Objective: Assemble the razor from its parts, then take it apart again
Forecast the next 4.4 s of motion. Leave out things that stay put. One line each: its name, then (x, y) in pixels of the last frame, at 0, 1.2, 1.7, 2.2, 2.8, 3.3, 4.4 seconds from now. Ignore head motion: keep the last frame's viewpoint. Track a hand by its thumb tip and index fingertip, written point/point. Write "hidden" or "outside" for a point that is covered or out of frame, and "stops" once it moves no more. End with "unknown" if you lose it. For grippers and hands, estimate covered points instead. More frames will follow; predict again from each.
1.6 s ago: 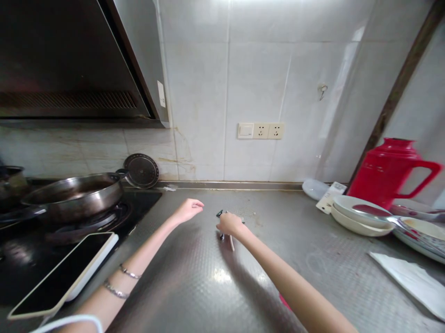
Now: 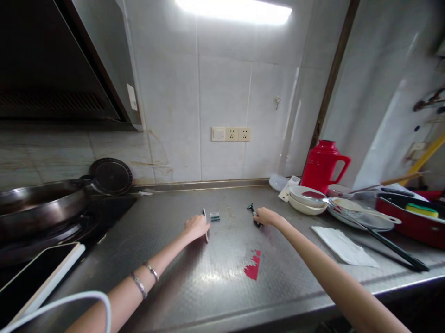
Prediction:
white toothbrush: (206, 226) (242, 213) (265, 212) (264, 218) stops
clear case with teal razor cartridges: (215, 217) (215, 217) (215, 217) (214, 216) (215, 217) (225, 217) (273, 212)
left hand: (208, 225)/(204, 226) (242, 218)/(241, 219) (223, 220)/(220, 209) (211, 224)/(212, 211) (212, 223)/(214, 211) (223, 224)/(223, 212) (217, 218)/(216, 209)
right hand: (255, 218)/(258, 219) (240, 209)/(244, 214) (260, 207)/(264, 213) (261, 213)/(265, 219) (260, 212)/(266, 217) (255, 217)/(248, 202) (280, 219)/(271, 210)

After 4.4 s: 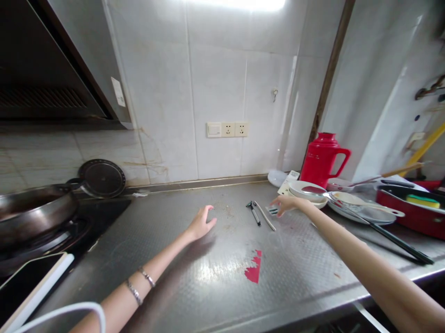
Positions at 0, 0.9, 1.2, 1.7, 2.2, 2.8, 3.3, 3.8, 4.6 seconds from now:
left hand: (214, 219)/(213, 210) (188, 216)/(187, 211) (176, 220)/(175, 216) stops
right hand: (280, 216)/(271, 207) (259, 205)/(255, 199) (238, 208)/(235, 206) (234, 213)/(231, 212) (236, 215)/(234, 215) (235, 214)/(233, 215) (236, 215)/(233, 216) (255, 212)/(258, 216) (255, 217)/(261, 225)

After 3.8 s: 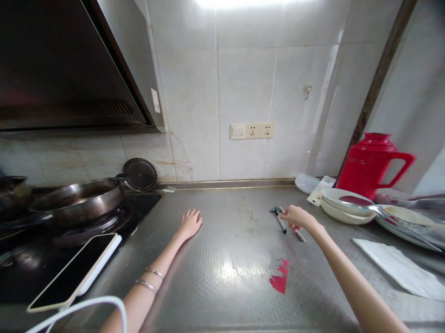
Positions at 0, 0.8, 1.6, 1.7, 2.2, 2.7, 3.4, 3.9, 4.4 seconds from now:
black and silver razor handle: (280, 220) (277, 217) (238, 209) (237, 210) (214, 215) stops
white toothbrush: (292, 225) (292, 225) (292, 225) (292, 225) (292, 225) (292, 225) (288, 222) (237, 216) (226, 219)
left hand: (201, 218)/(200, 212) (200, 218)/(202, 214) (245, 211)/(239, 221) (241, 211)/(237, 221) (215, 213)/(214, 214) (216, 215)/(213, 216) (216, 216)/(212, 220) (208, 209)/(205, 216) (203, 211)/(201, 218)
right hand: (281, 218)/(285, 222) (280, 223)/(287, 233) (245, 223)/(246, 223) (242, 224)/(244, 224) (271, 225)/(275, 228) (299, 227)/(304, 235) (291, 230)/(296, 238) (239, 223)/(243, 229) (227, 225)/(231, 227)

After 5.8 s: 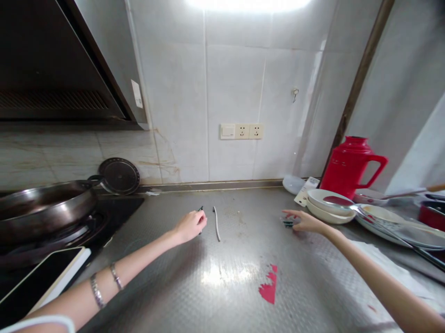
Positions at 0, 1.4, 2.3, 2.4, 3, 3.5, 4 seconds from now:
clear case with teal razor cartridges: (289, 221) (231, 221) (227, 219) stops
left hand: (206, 219)/(204, 224) (232, 229)/(228, 219) (227, 228)/(222, 218) (226, 228)/(223, 216) (182, 214)/(188, 209) (193, 217)/(192, 220) (203, 220)/(200, 221)
right hand: (297, 228)/(282, 212) (242, 224)/(233, 202) (248, 223)/(241, 206) (247, 220)/(243, 204) (261, 213)/(260, 209) (261, 215)/(260, 213) (261, 215)/(260, 213)

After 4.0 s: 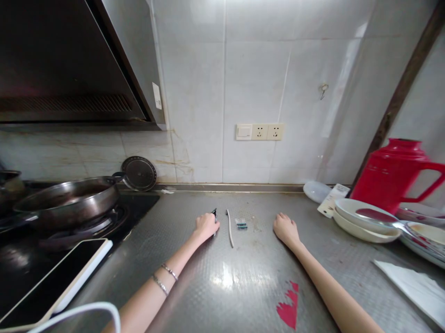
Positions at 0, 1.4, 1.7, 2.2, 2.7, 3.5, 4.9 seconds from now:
black and silver razor handle: (215, 223) (219, 225) (219, 225) (219, 225) (219, 225) (219, 225) (211, 214)
left hand: (217, 222)/(213, 223) (203, 215)/(199, 209) stops
right hand: (278, 222)/(277, 220) (277, 222)/(274, 216) (276, 221)/(271, 213) (253, 231)/(244, 213) (248, 229)/(244, 210) (257, 219)/(254, 209) (260, 220)/(258, 221)

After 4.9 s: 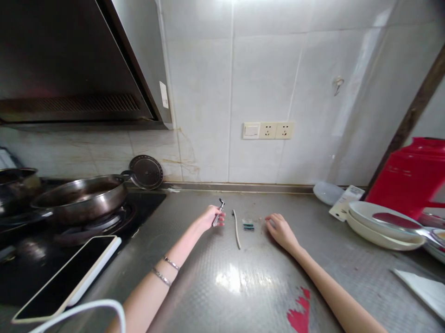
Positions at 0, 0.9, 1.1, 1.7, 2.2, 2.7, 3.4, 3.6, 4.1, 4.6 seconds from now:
black and silver razor handle: (218, 214) (217, 215) (217, 216) (218, 204) (226, 206) (229, 205) (229, 206) (225, 207) (229, 202) (228, 204)
white toothbrush: (236, 229) (236, 229) (236, 229) (236, 229) (236, 229) (236, 229) (238, 226) (248, 207) (258, 193) (253, 198)
left hand: (223, 214)/(223, 211) (221, 206)/(219, 213) (220, 208)/(219, 214) (219, 197)/(224, 199) (232, 204)/(231, 201) (236, 203)/(233, 200) (237, 206)/(232, 202) (234, 206)/(227, 202) (236, 204)/(231, 199) (239, 205)/(239, 207)
right hand: (269, 222)/(265, 222) (268, 224)/(265, 224) (268, 223)/(265, 225) (268, 222)/(265, 223) (267, 222)/(266, 223) (240, 227)/(243, 229) (239, 228)/(239, 230) (249, 212)/(251, 220) (271, 199)/(261, 194) (263, 200)/(255, 197)

